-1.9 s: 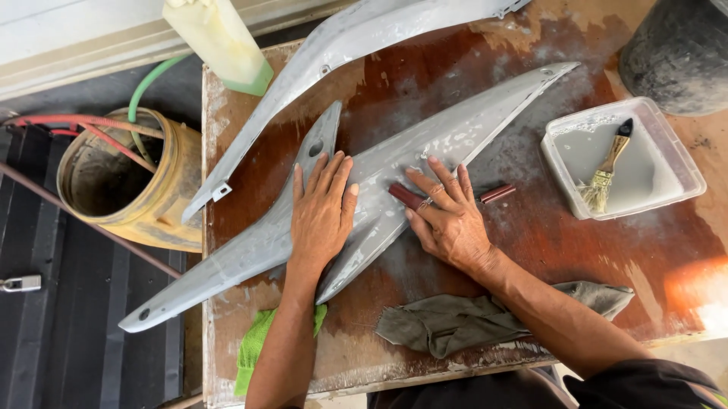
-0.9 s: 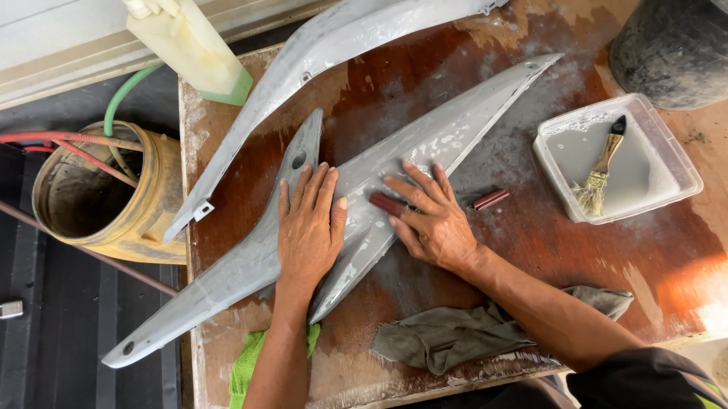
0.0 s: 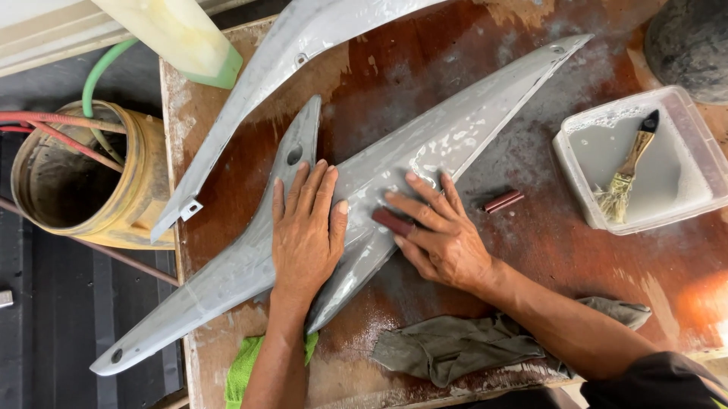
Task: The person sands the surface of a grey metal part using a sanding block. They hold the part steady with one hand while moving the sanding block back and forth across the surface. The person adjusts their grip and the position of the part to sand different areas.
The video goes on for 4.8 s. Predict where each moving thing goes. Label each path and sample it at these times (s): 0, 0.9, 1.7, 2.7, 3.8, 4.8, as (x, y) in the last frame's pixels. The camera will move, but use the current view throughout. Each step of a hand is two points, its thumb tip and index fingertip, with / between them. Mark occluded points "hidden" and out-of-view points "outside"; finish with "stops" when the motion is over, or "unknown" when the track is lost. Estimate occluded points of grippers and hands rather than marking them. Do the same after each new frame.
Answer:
dark red sanding block: (394, 223) (395, 234) (397, 239) (410, 196) (396, 195) (376, 207)
right hand: (393, 236)/(381, 219) (395, 244)/(385, 235) (396, 249)/(385, 239) (408, 214)/(398, 188) (396, 209)/(383, 188) (377, 220)/(362, 200)

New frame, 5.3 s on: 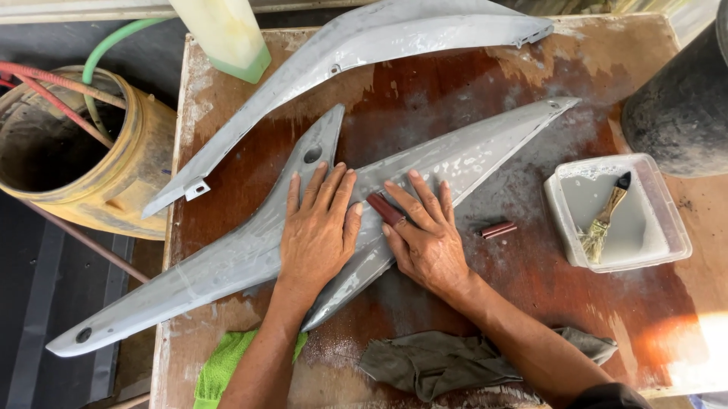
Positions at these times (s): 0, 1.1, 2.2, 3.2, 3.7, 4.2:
dark red sanding block: (386, 209) (407, 183) (482, 121) (492, 120) (490, 130) (459, 172)
grey forked fairing panel: (338, 215) (336, 212) (330, 202) (338, 196) stops
left hand: (359, 204)/(352, 171) (366, 209)/(353, 173) (364, 205)/(358, 171) (393, 186)/(383, 151) stops
right hand: (385, 223)/(379, 212) (405, 196)/(403, 189) (472, 133)/(473, 141) (481, 133)/(478, 139) (475, 150)/(477, 144) (447, 200)/(446, 176)

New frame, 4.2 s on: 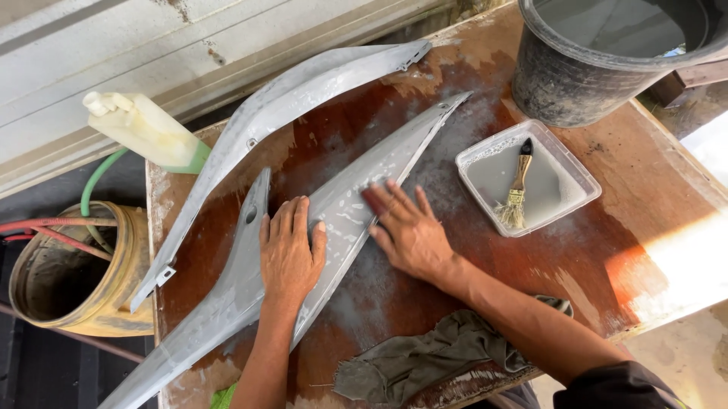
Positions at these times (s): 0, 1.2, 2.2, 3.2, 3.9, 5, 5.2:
dark red sanding block: (375, 200) (372, 200) (377, 183) hidden (498, 149) (392, 189) (386, 193)
left hand: (320, 226)/(304, 200) (314, 222)/(298, 197) (341, 211)/(318, 185) (508, 199)/(493, 170) (485, 192)/(472, 175) (341, 209)/(321, 184) (342, 209)/(322, 184)
right hand: (369, 227)/(369, 206) (369, 221)/(365, 200) (373, 202)/(375, 193) (514, 189)/(517, 180) (497, 163)/(515, 169) (385, 215)/(389, 198) (382, 215)/(380, 191)

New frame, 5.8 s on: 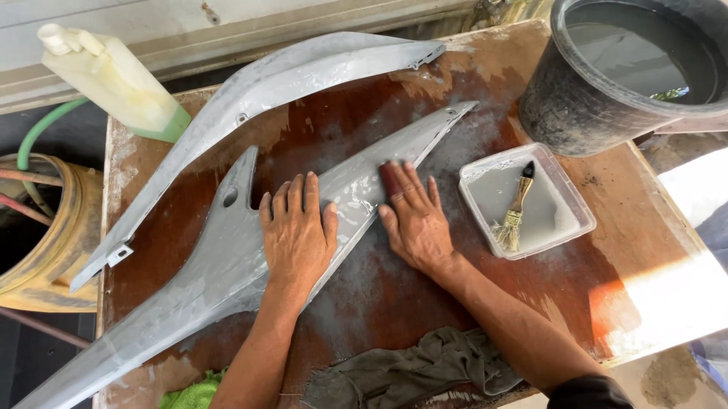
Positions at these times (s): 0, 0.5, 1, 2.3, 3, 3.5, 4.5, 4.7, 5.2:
dark red sanding block: (391, 180) (359, 209) (359, 219) (354, 253) (341, 269) (348, 251) (336, 261) (328, 261) (330, 264)
left hand: (330, 206)/(311, 177) (332, 206)/(311, 177) (333, 206)/(313, 176) (329, 205)/(316, 174) (321, 201)/(314, 175) (317, 198)/(313, 177) (297, 196)/(308, 171) stops
right hand: (382, 206)/(385, 170) (353, 239)/(348, 200) (354, 251)/(347, 212) (353, 266)/(345, 250) (341, 281)/(333, 269) (347, 263)/(337, 247) (338, 273)/(324, 259) (334, 270)/(323, 261) (335, 273)/(327, 266)

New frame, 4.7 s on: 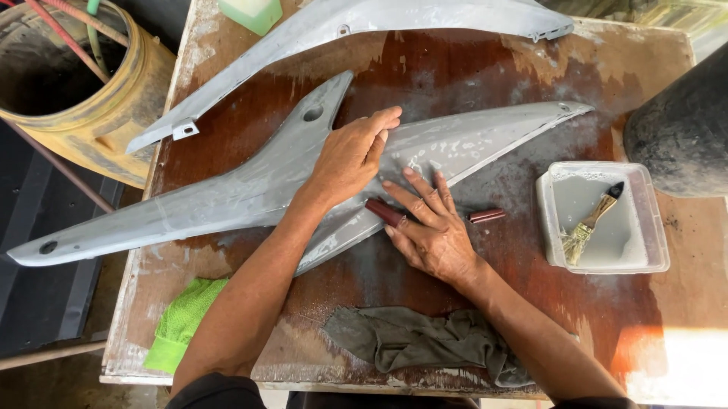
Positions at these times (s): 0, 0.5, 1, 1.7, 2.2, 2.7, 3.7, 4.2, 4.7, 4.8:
dark red sanding block: (386, 212) (387, 216) (384, 213) (395, 209) (394, 206) (389, 192) (438, 169) (445, 171) (433, 184) (434, 183)
left hand: (377, 137)/(399, 115) (374, 136)/(394, 117) (377, 135)/(395, 117) (377, 135)/(394, 117) (376, 135)/(394, 119) (377, 136)/(394, 118) (368, 138)/(387, 113) (388, 201)/(362, 131) (370, 158)/(366, 127) (381, 170)/(369, 125)
right hand: (389, 223)/(380, 211) (390, 227)/(383, 217) (385, 226)/(381, 214) (395, 221)/(387, 202) (392, 221)/(386, 201) (389, 205)/(384, 188) (432, 186)/(427, 161) (437, 186)/(434, 166) (427, 198)/(423, 181) (428, 199)/(423, 182)

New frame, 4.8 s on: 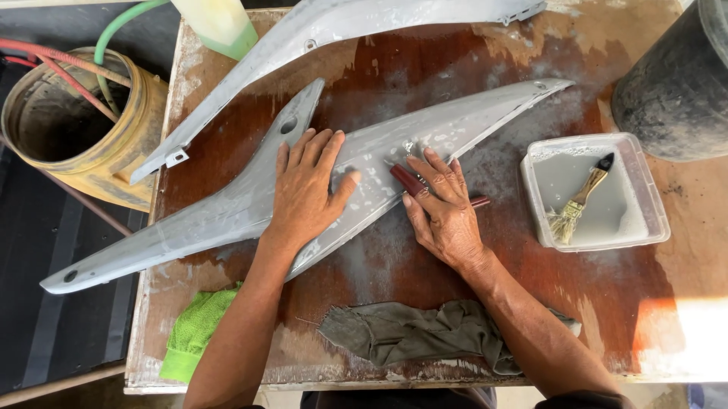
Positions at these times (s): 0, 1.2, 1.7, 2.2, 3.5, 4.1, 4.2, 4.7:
dark red sanding block: (408, 181) (377, 223) (366, 220) (376, 198) (388, 140) (471, 112) (505, 97) (514, 95)
grey forked fairing panel: (315, 184) (313, 190) (312, 191) (304, 194) (304, 202) (318, 197) stops
left hand: (357, 175)/(340, 134) (348, 170)/(344, 137) (345, 169)/(340, 136) (288, 171)/(277, 145) (289, 180)/(276, 156) (294, 181)/(280, 156) (295, 179)/(283, 155) (300, 183)/(285, 158)
right hand: (405, 196)/(399, 181) (375, 230)/(369, 221) (366, 234)/(358, 216) (369, 223)/(363, 192) (373, 163)/(384, 161) (454, 128)/(468, 135) (489, 111)/(502, 119) (510, 120)/(510, 117)

